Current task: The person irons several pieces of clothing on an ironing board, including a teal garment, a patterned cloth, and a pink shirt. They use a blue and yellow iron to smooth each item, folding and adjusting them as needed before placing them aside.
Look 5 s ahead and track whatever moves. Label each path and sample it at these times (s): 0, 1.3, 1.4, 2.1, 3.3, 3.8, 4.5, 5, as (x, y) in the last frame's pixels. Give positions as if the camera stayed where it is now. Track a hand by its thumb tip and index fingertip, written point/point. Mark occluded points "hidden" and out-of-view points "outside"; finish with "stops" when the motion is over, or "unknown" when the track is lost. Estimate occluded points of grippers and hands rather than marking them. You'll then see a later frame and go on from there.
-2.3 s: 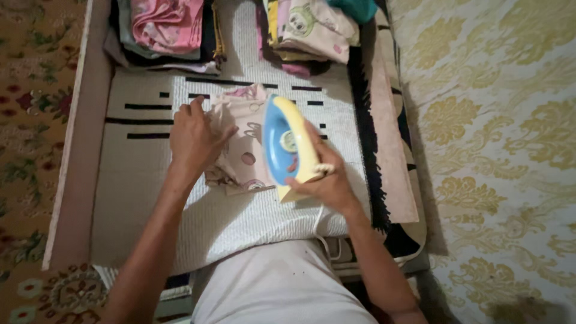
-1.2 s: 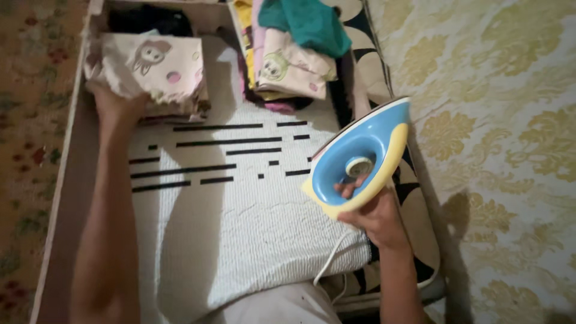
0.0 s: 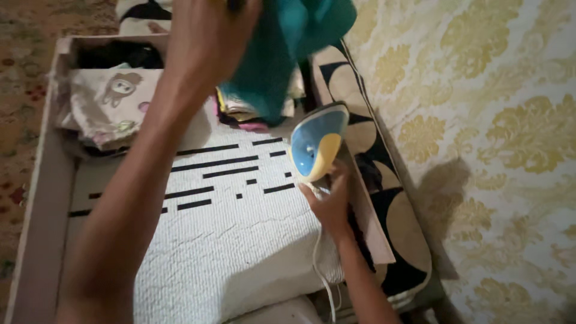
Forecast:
blue and yellow iron: (318, 146) (270, 170) stops
teal garment: hidden (237, 240) (236, 240) (205, 217) (212, 266) (218, 204) (224, 222) (226, 223)
right hand: (302, 183)/(326, 161) (286, 281)/(264, 275) (283, 281)/(262, 268) (300, 227)/(283, 222) (270, 207)/(271, 189) (274, 206)/(284, 181) (299, 224)/(288, 216) (253, 187)/(268, 165)

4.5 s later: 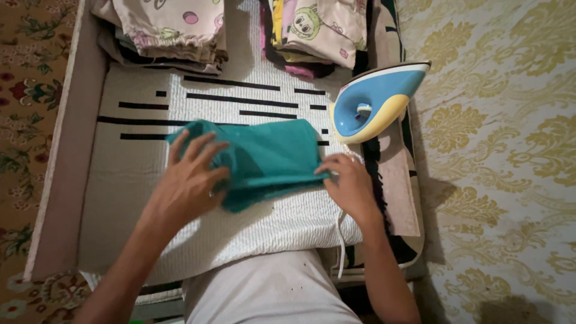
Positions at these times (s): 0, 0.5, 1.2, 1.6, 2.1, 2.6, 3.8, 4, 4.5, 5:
blue and yellow iron: (375, 103) (375, 103) (375, 103) (375, 103) (375, 103) (375, 103) (299, 152) (292, 141) (245, 138) (193, 131)
teal garment: (256, 160) (255, 164) (245, 140) (240, 139) (241, 138) (227, 134) (202, 131) stops
left hand: (226, 195)/(226, 180) (222, 149)/(205, 127) (213, 151)/(217, 115) (203, 165)/(208, 163) (212, 163)/(218, 153) (225, 153)/(203, 115) (264, 152)/(258, 116) (260, 151)/(252, 113) (236, 151)/(211, 107) (169, 113)/(119, 78)
right hand: (325, 180)/(316, 170) (283, 134)/(301, 116) (273, 115)/(283, 93) (291, 168)/(291, 161) (275, 156)/(271, 116) (244, 131)/(258, 96) (310, 159)/(318, 127) (309, 166)/(324, 117) (271, 181)/(293, 121) (231, 179)/(249, 114)

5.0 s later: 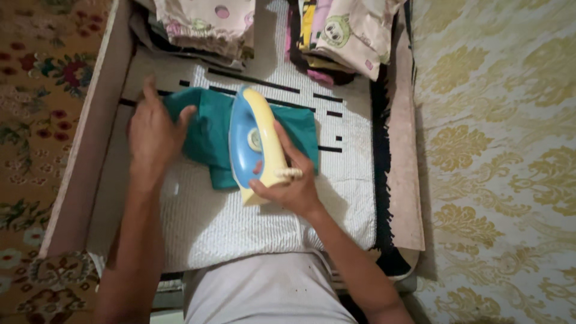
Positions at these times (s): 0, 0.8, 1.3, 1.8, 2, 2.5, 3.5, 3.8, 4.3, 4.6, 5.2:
blue and yellow iron: (256, 144) (237, 145) (309, 142) (324, 144) (319, 140) (287, 138) (236, 140) (246, 148) (306, 145) (326, 171) (311, 164)
left hand: (193, 112)/(150, 73) (202, 121)/(196, 79) (241, 155)/(230, 112) (244, 176)/(229, 114) (243, 179)/(227, 115) (238, 180)/(219, 110) (197, 132)/(212, 98) (205, 143)/(213, 106) (213, 147)/(218, 118) (221, 165)/(218, 119) (221, 169)/(217, 118)
right hand: (251, 184)/(275, 122) (225, 185)/(249, 120) (298, 172)/(330, 122) (315, 174)/(347, 127) (311, 167)/(343, 121) (277, 171)/(309, 117) (227, 177)/(251, 113) (232, 191)/(255, 126) (294, 176)/(328, 125) (318, 203)/(351, 154) (301, 194)/(334, 146)

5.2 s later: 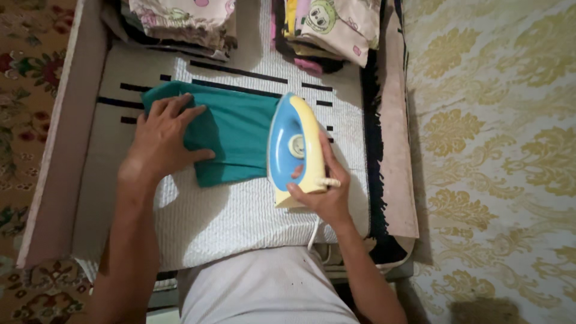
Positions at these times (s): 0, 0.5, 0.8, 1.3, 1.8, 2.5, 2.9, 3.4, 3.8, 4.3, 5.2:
blue and yellow iron: (296, 149) (237, 142) (215, 136) (225, 128) (323, 136) (382, 105) (379, 125) (394, 121) stops
teal garment: (229, 133) (229, 133) (229, 133) (229, 133) (229, 133) (229, 133) (242, 142) (257, 146) (296, 169) (271, 134) (250, 130)
left hand: (208, 159)/(200, 107) (186, 127)/(190, 101) (171, 125)/(184, 97) (185, 126)/(183, 93) (192, 128)/(186, 93) (218, 115)/(215, 75) (275, 127)/(270, 99) (292, 130)/(292, 107) (280, 163)/(282, 129) (189, 130)/(189, 117) (236, 174)/(236, 140)
right hand: (290, 182)/(321, 130) (233, 185)/(258, 120) (209, 179)/(234, 109) (220, 171)/(241, 102) (313, 163)/(347, 114) (351, 155)/(366, 136) (338, 159)/(352, 151) (334, 180)/(393, 160) (313, 157)/(322, 145) (344, 118)/(348, 103) (272, 151)/(270, 117)

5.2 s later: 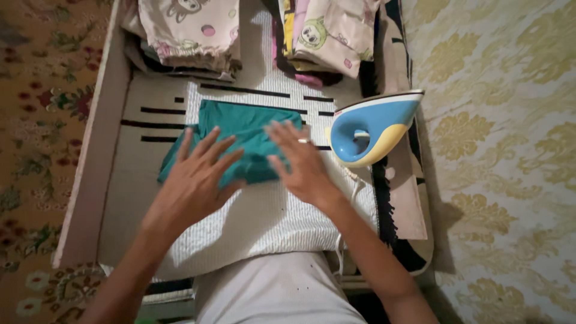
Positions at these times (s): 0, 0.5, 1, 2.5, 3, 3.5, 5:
blue and yellow iron: (372, 129) (372, 129) (357, 136) (224, 145) (206, 157) (229, 147) (282, 151)
teal garment: (245, 142) (207, 145) stops
left hand: (237, 185)/(235, 153) (216, 156)/(204, 125) (241, 166)/(240, 132) (190, 146)/(168, 122) (189, 148)/(160, 117) (210, 158)/(206, 129) (230, 159)/(230, 133)
right hand: (271, 161)/(267, 129) (343, 177)/(368, 169) (352, 168)/(358, 152) (235, 185)/(260, 120) (219, 199)/(239, 128) (237, 184)/(253, 117) (284, 191)/(309, 131)

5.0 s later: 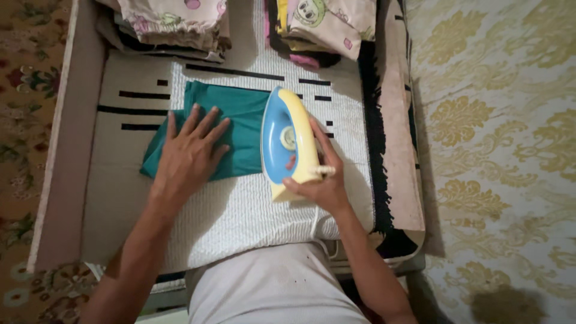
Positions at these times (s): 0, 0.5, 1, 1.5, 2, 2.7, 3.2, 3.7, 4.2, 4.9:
blue and yellow iron: (289, 142) (239, 144) (214, 146) (248, 135) (307, 139) (283, 151) (236, 158) (213, 153) (247, 129) (310, 157)
left hand: (225, 147)/(226, 120) (194, 133)/(191, 108) (184, 129)/(184, 111) (198, 140)/(197, 119) (197, 141)/(198, 120) (195, 140)/(195, 118) (187, 135)/(189, 115) (182, 135)/(184, 115) (195, 141)/(193, 116) (196, 142)/(194, 118)
right hand: (283, 182)/(311, 120) (235, 188)/(260, 117) (208, 192)/(232, 116) (245, 177)/(267, 109) (304, 172)/(333, 116) (279, 188)/(307, 127) (234, 202)/(257, 127) (207, 203)/(230, 125) (241, 167)/(264, 100) (306, 193)/(333, 134)

